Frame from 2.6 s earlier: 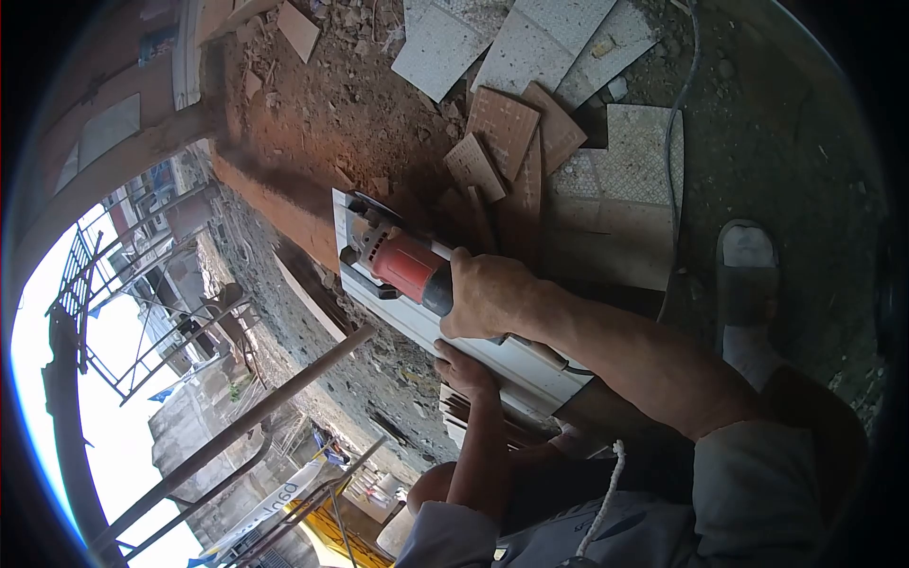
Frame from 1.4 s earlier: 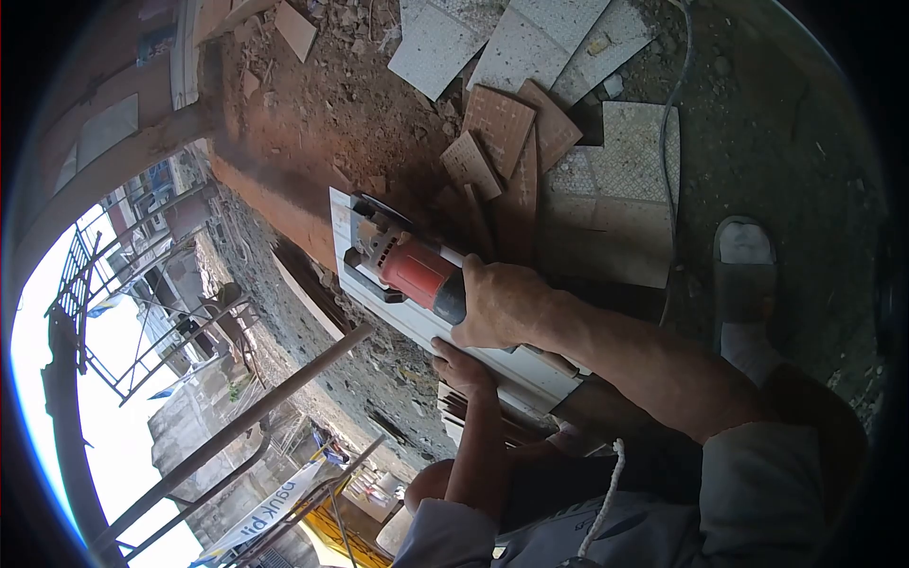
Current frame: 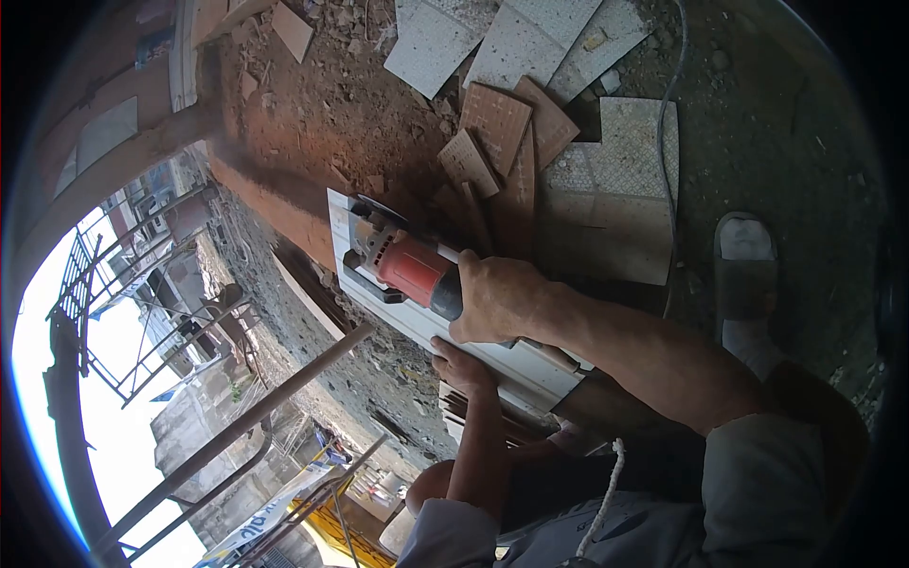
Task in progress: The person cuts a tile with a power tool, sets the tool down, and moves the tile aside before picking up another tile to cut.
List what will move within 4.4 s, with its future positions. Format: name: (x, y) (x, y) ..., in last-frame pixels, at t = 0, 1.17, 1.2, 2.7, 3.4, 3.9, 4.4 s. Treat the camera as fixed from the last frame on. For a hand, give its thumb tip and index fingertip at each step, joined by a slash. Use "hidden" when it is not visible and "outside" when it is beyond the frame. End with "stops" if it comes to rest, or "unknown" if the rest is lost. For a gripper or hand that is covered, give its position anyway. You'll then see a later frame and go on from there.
red angle grinder with guide plate: (413, 268) (434, 282) (435, 283) (430, 278) (421, 273) (399, 261) (382, 255)
right hand: (464, 327)/(482, 280) (487, 337)/(507, 292) (487, 337)/(507, 293) (484, 332)/(502, 284) (475, 328)/(491, 279) (451, 316)/(468, 267) (431, 307)/(450, 256)

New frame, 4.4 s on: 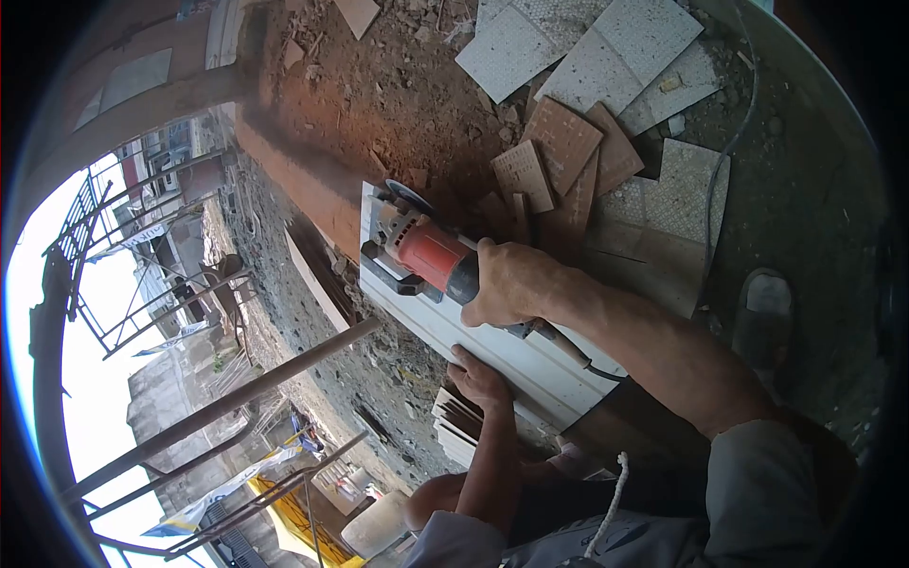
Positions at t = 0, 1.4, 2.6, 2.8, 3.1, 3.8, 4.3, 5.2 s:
red angle grinder with guide plate: (430, 253) (373, 223) (354, 213) (359, 216) (370, 222) (413, 249) (436, 261) (463, 270)
white tile with tan stripes: (472, 325) (477, 312) (470, 309) (470, 311) (471, 310) (477, 311) (478, 303) (480, 313)
right hand: (476, 315)/(498, 266) (410, 275)/(434, 251) (386, 258)/(408, 234) (392, 262)/(414, 242) (405, 273)/(428, 250) (452, 310)/(481, 256) (475, 325)/(505, 266) (501, 334)/(520, 284)

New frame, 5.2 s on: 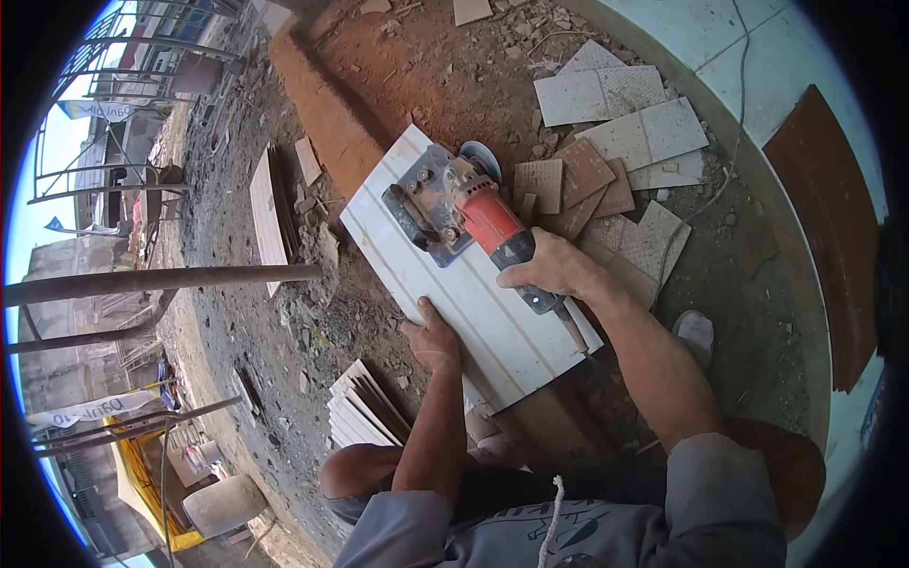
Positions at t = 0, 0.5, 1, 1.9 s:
red angle grinder with guide plate: (490, 222) (488, 220) (466, 200) (430, 154)
white tile with tan stripes: (462, 277) (461, 275) (447, 259) (408, 233)
left hand: (423, 299)/(415, 322) (410, 296)/(412, 314) (389, 275)/(399, 292) (406, 272)/(381, 290)
right hand: (507, 281)/(525, 253) (505, 278)/(516, 254) (478, 256)/(496, 231) (445, 205)/(467, 184)

